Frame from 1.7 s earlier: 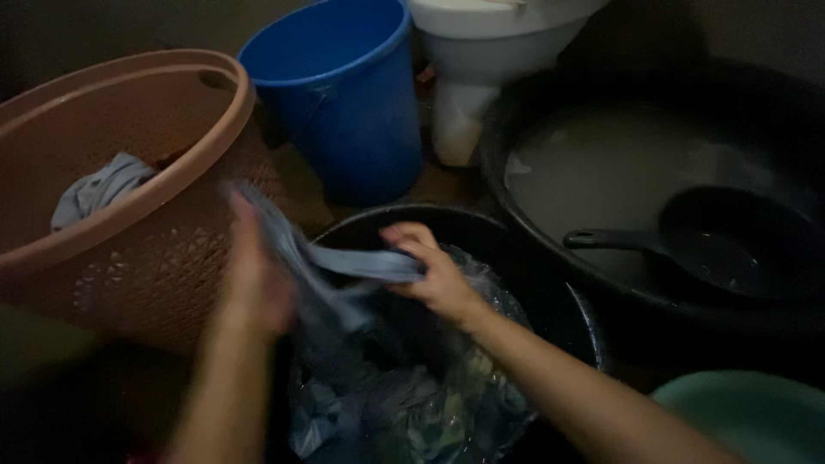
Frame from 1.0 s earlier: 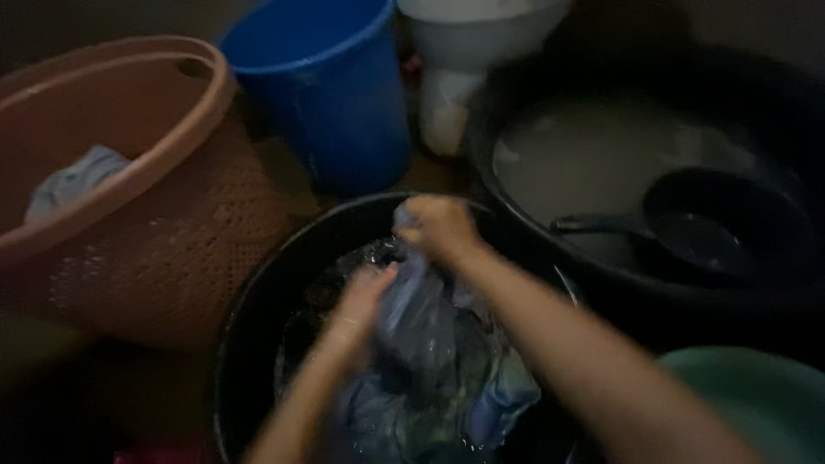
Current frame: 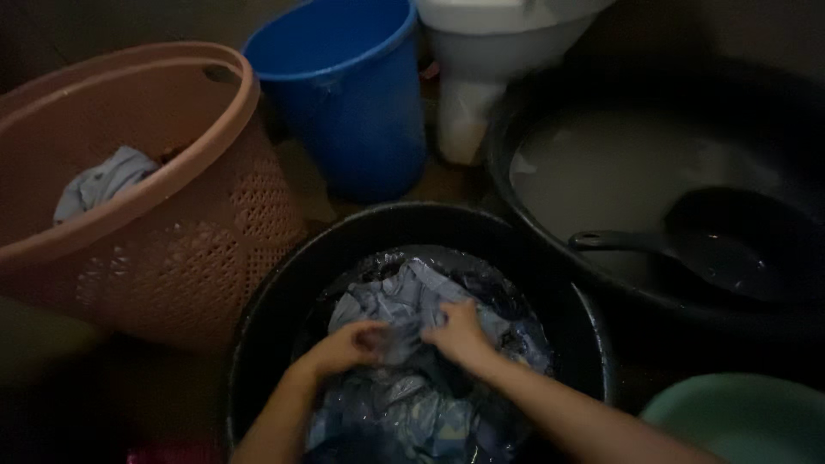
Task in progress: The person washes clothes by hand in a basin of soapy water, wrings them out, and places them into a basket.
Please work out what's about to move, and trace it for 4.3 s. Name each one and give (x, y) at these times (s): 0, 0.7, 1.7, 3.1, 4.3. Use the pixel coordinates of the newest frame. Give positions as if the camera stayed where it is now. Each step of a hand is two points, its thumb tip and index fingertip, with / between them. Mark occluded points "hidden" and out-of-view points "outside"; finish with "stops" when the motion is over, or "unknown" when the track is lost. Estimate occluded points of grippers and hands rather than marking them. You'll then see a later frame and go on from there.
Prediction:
blue-gray garment: (402, 309) (492, 158) (360, 239) (377, 281) (410, 286)
left hand: (385, 360)/(393, 325) (344, 227)/(356, 223) (229, 232)/(288, 206) (267, 258)/(324, 220) (333, 321)/(363, 300)
right hand: (423, 337)/(434, 316) (640, 76)/(584, 29) (474, 237)/(432, 237) (486, 244)/(436, 251) (466, 232)/(437, 234)

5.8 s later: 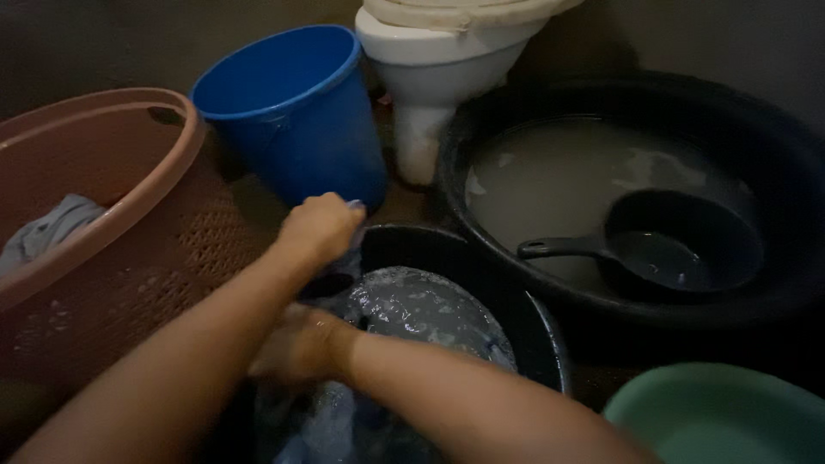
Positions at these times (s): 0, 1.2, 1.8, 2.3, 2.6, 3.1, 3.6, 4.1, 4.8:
blue-gray garment: (338, 277) (284, 244) outside stops
black garment: hidden (330, 342) (330, 342) (330, 342) (330, 342) (330, 342) (368, 352) (310, 262) (364, 290)
left hand: (358, 207)/(339, 222) (131, 210)/(240, 220) outside outside (272, 252)/(286, 241) (359, 411)/(342, 375) (366, 335)/(359, 343) (174, 223)/(252, 232) (310, 273)/(308, 258)
right hand: (252, 363)/(243, 355) (327, 181)/(325, 202) outside/(136, 166) (110, 192)/(175, 153) (315, 286)/(356, 253) (367, 371)/(348, 356) (397, 365)/(387, 315) (310, 304)/(330, 249) (408, 268)/(437, 281)

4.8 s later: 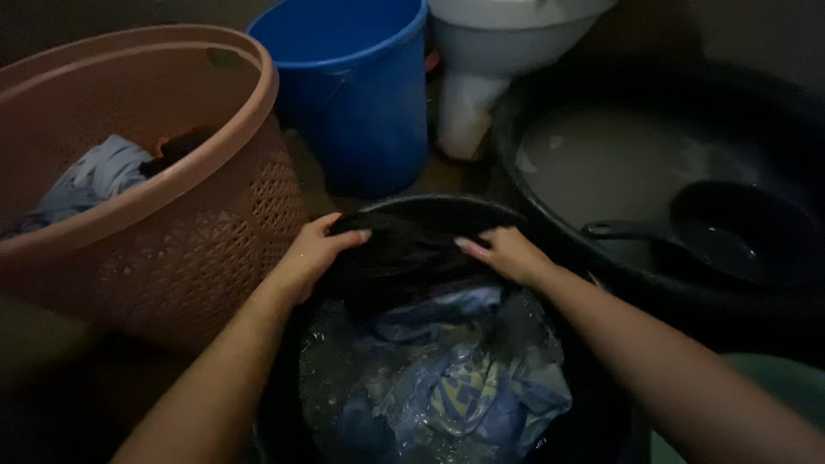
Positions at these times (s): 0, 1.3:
black garment: (406, 262) (512, 357)
left hand: (365, 236)/(356, 222) (418, 328)/(410, 297)
right hand: (457, 242)/(483, 258) (479, 354)/(492, 305)

